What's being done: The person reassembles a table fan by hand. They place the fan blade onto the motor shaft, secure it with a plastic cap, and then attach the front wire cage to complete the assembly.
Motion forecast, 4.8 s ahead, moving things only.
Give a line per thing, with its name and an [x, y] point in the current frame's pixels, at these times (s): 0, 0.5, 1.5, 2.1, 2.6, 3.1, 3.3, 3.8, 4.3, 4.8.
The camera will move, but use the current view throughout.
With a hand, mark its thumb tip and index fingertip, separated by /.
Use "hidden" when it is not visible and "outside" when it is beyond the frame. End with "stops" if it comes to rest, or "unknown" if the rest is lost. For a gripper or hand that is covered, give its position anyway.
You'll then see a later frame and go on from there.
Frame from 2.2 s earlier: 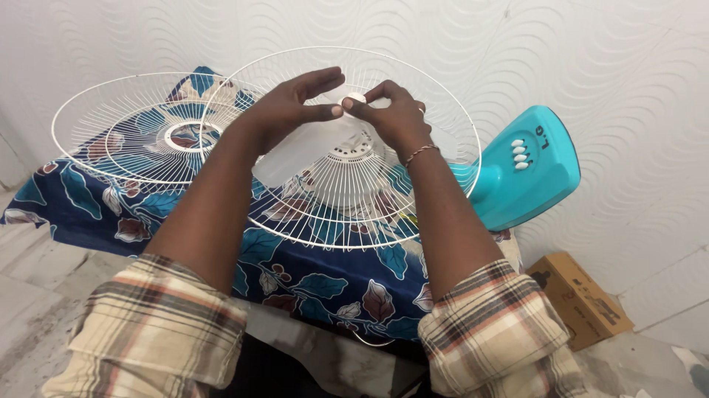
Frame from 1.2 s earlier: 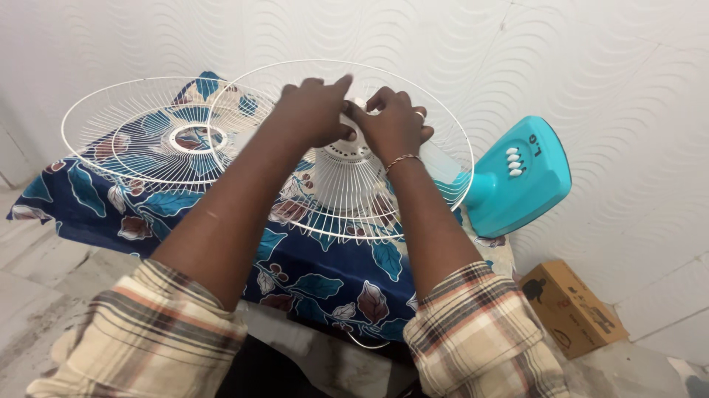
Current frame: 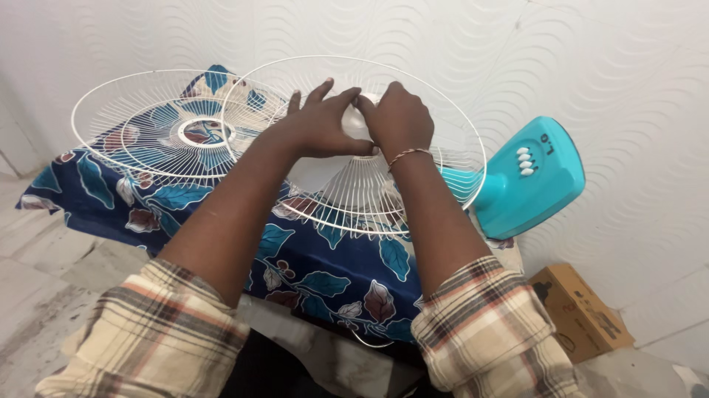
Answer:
translucent plastic fan blade: [359, 124] [361, 119] [364, 127] [361, 129] [363, 127] [352, 109] [350, 109] [362, 136] [366, 136] [362, 128]
left hand: [369, 156]/[354, 90] [360, 146]/[362, 86] [358, 133]/[350, 90] [378, 173]/[345, 86] [364, 169]/[352, 87] [328, 119]/[334, 110] [319, 116]/[330, 110] [368, 144]/[349, 103] [375, 184]/[353, 91] [360, 172]/[327, 76]
right hand: [358, 100]/[388, 106] [359, 98]/[372, 96] [354, 101]/[382, 107] [352, 94]/[386, 101] [359, 94]/[380, 100] [365, 88]/[389, 98] [368, 86]/[387, 98] [375, 93]/[386, 104] [378, 90]/[391, 102] [372, 84]/[389, 99]

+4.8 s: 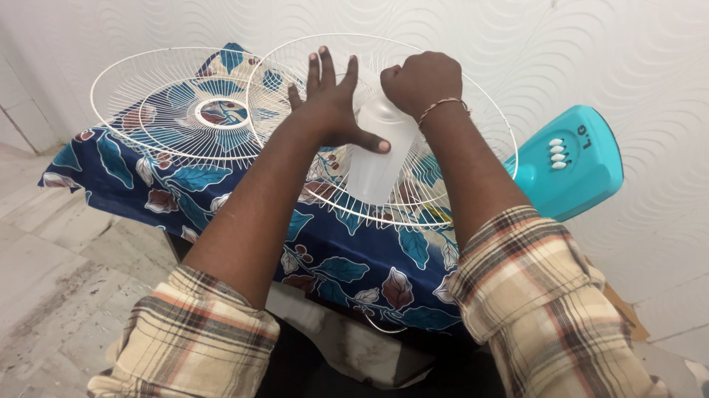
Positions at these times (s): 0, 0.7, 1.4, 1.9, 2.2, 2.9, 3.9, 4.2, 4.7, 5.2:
translucent plastic fan blade: [384, 113] [380, 114] [379, 93] [391, 111] [388, 109] [383, 107] [400, 117] [395, 115] [376, 90] [391, 103]
left hand: [381, 159]/[350, 57] [392, 147]/[371, 82] [360, 110]/[366, 96] [346, 91]/[353, 78] [345, 80]/[353, 72] [344, 103]/[358, 72] [427, 151]/[388, 66] [408, 150]/[389, 69] [355, 123]/[336, 63] [345, 83]/[337, 72]

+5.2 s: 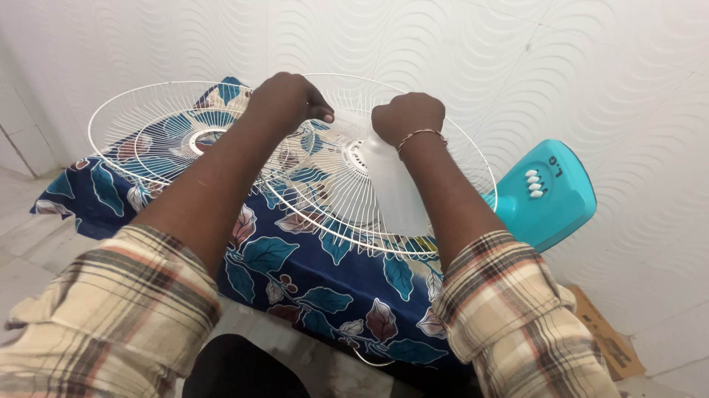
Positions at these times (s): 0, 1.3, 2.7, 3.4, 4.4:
left hand: [332, 121]/[326, 111] [346, 125]/[330, 114] [358, 166]/[353, 138] [336, 130]/[361, 121] [338, 136]/[373, 117]

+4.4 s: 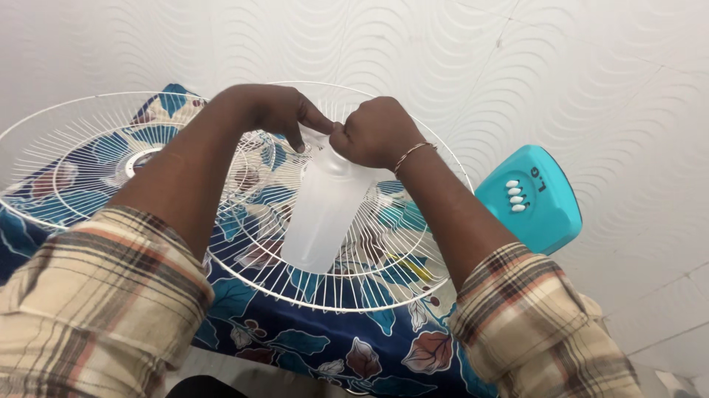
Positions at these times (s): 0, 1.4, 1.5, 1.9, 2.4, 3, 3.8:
translucent plastic fan blade: [337, 160] [342, 152] [346, 152] [348, 156] [331, 145] [323, 143] [333, 150]
left hand: [299, 152]/[334, 129] [331, 161]/[320, 150] [333, 165]/[324, 149] [329, 153]/[322, 150] [316, 142]/[305, 145] [311, 125]/[296, 136] [309, 125]/[301, 134]
right hand: [339, 128]/[366, 145] [350, 134]/[358, 136] [351, 133]/[358, 135] [345, 116]/[356, 128] [340, 120]/[352, 132] [326, 103]/[350, 126] [329, 114]/[353, 127]

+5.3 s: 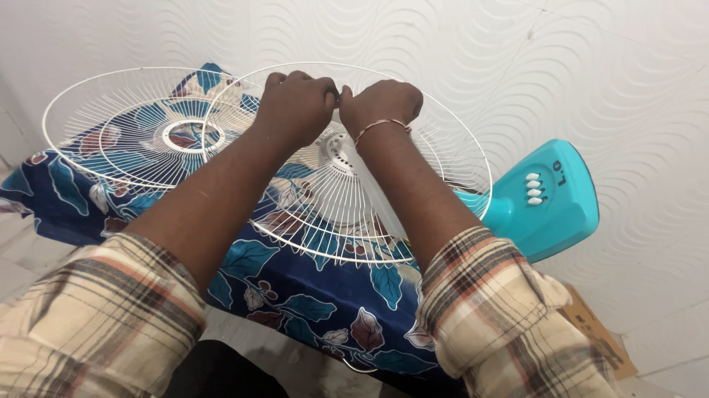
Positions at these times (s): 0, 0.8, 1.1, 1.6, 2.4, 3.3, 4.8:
translucent plastic fan blade: [346, 133] [345, 133] [353, 135] [356, 128] [353, 122] [353, 117] [364, 130]
left hand: [329, 96]/[328, 100] [338, 118]/[340, 95] [365, 176]/[347, 98] [356, 163]/[363, 99] [338, 153]/[349, 117] [330, 148]/[351, 113] [371, 168]/[343, 122]
right hand: [346, 90]/[378, 122] [364, 105]/[374, 115] [360, 101]/[377, 117] [369, 101]/[378, 111] [363, 107]/[381, 113] [368, 91]/[387, 113] [380, 101]/[383, 112]

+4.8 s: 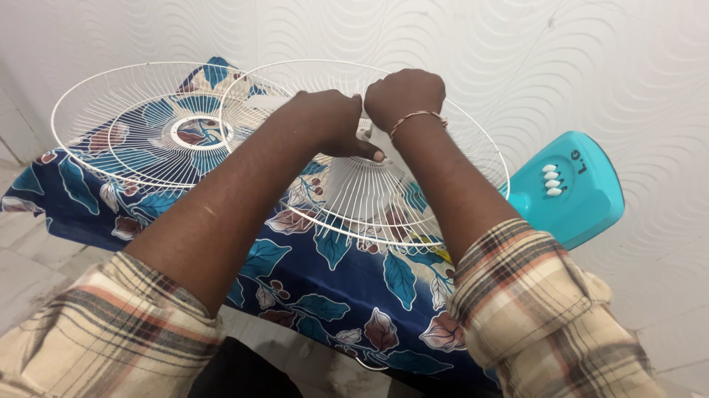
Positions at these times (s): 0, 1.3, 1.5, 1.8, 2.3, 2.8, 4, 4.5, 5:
translucent plastic fan blade: [371, 124] [370, 130] [373, 134] [384, 130] [364, 125] [372, 126] [382, 133] [379, 137] [373, 139]
teal table fan with rear wire guard: [379, 187] [379, 187] [379, 187] [379, 187] [377, 195] [375, 187] [372, 188] [372, 196] [367, 198]
left hand: [378, 163]/[349, 116] [362, 166]/[347, 99] [364, 164]/[349, 98] [362, 165]/[351, 98] [371, 159]/[357, 97] [375, 166]/[360, 93] [367, 150]/[363, 112] [370, 134]/[371, 99] [378, 122]/[383, 88]
right hand: [387, 93]/[390, 105] [376, 97]/[368, 63] [376, 98]/[351, 80] [380, 83]/[374, 70] [362, 77]/[364, 77] [367, 59]/[363, 69] [391, 48]/[376, 64] [398, 123]/[389, 105] [386, 126]/[388, 113]

